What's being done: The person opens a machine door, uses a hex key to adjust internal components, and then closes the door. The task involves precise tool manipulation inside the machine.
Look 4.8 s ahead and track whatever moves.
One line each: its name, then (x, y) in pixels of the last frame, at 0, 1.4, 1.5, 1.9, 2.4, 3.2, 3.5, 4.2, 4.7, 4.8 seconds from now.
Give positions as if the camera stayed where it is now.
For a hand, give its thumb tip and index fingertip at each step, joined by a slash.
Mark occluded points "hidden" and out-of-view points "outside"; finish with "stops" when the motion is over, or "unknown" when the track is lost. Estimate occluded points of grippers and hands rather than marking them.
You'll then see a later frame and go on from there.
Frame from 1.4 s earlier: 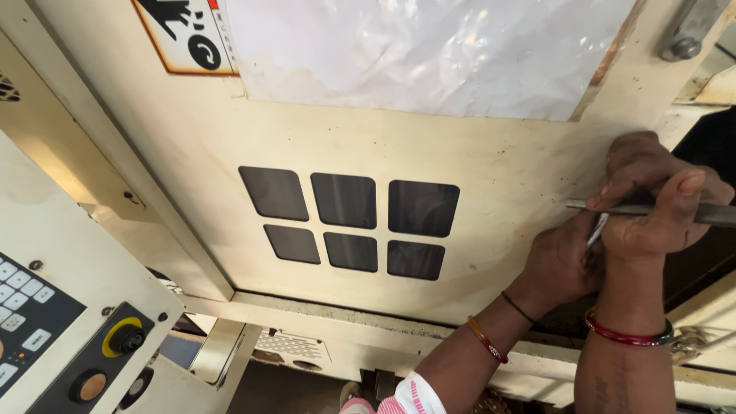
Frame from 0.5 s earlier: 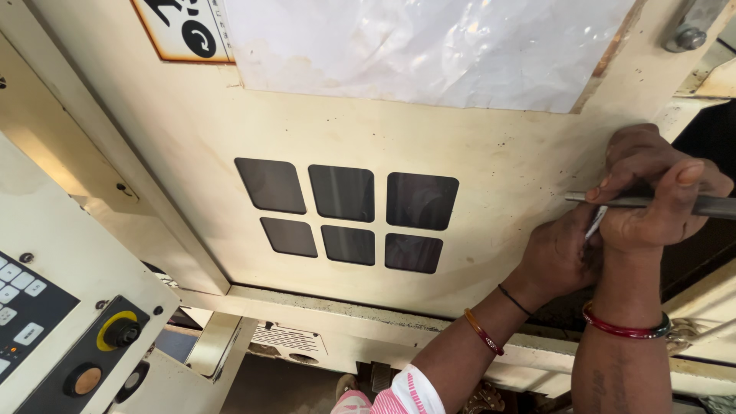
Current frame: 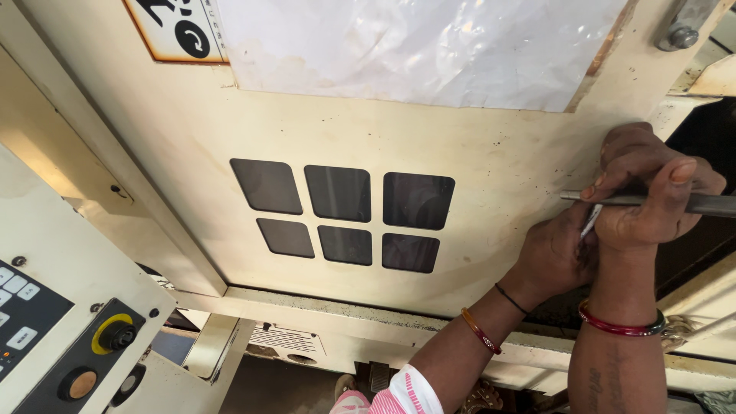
left hand: (602, 238)/(591, 197) (608, 241)/(590, 196) (608, 243)/(591, 194) (608, 246)/(590, 191) (588, 245)/(585, 198) (591, 248)/(576, 196) (591, 248)/(582, 200) stops
right hand: (686, 170)/(616, 195) (689, 164)/(605, 191) (687, 165)/(604, 191) (687, 165)/(605, 192) (679, 175)/(612, 190) (666, 159)/(593, 186) stops

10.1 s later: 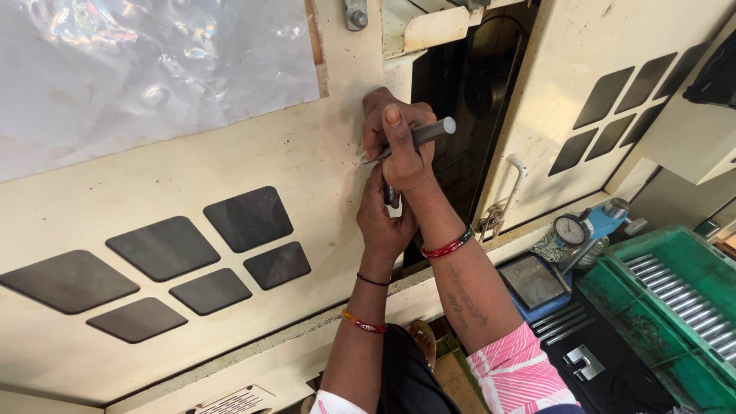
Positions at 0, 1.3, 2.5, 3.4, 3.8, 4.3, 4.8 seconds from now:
steel rod with narrow tip: (409, 141) (409, 142) (409, 139) (410, 136) (421, 133) (382, 139) (385, 138)
right hand: (392, 108)/(370, 144) (390, 108)/(369, 144) (395, 111)/(373, 145) (396, 103)/(380, 143) (407, 102)/(391, 134) (364, 122)/(379, 129) (365, 122)/(382, 126)

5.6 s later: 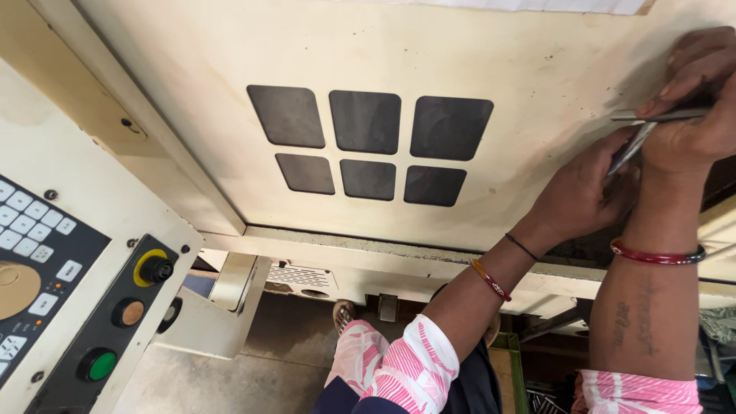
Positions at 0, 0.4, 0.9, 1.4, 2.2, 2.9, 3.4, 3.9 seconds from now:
steel rod with narrow tip: (690, 114) (698, 114) (709, 113) (717, 112) stops
right hand: (688, 72)/(675, 95) outside/(676, 102) outside/(673, 107) outside/(668, 107) outside/(668, 105) stops

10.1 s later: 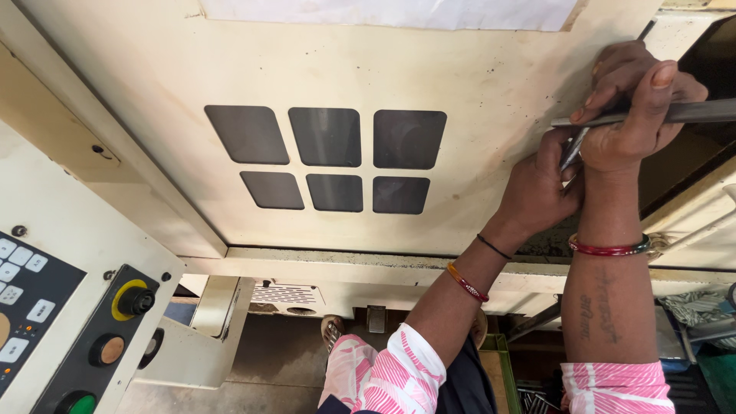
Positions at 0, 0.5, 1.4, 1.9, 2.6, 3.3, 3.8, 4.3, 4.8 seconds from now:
cream sliding machine door: (362, 78) (364, 78) (357, 80) (352, 87) (279, 88) (185, 39) (167, 52) (172, 49) (169, 47)
steel rod with narrow tip: (650, 115) (651, 118) (641, 122) (632, 125) (514, 146) (420, 123) (415, 92) (423, 98) (410, 100)
left hand: (581, 174)/(571, 132) (583, 176)/(573, 135) (572, 179)/(559, 137) (553, 178)/(534, 134) (419, 157)/(397, 144) (317, 141)/(282, 133) (301, 141)/(265, 136) stops
right hand: (665, 72)/(608, 111) (665, 76)/(607, 112) (648, 83)/(593, 113) (645, 87)/(564, 109) (537, 108)/(513, 112) (429, 99)/(440, 98) (416, 58)/(424, 70) (428, 70)/(447, 64) (413, 69)/(439, 69)

